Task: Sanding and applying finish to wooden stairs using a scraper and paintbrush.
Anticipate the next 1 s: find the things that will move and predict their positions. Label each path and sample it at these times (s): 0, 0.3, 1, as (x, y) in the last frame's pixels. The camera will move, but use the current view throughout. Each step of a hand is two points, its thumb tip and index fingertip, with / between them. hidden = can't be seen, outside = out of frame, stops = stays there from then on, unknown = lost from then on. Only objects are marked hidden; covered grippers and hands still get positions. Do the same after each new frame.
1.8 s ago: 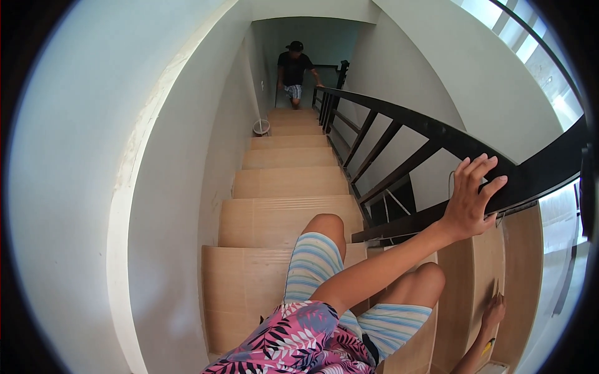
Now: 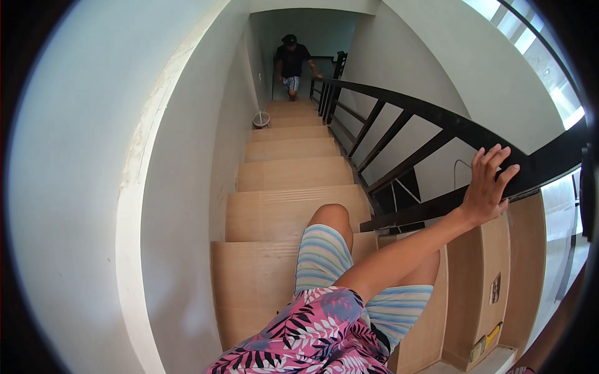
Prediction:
left hand: (505, 194)/(518, 165) (505, 195)/(519, 169) (357, 209)/(358, 200)

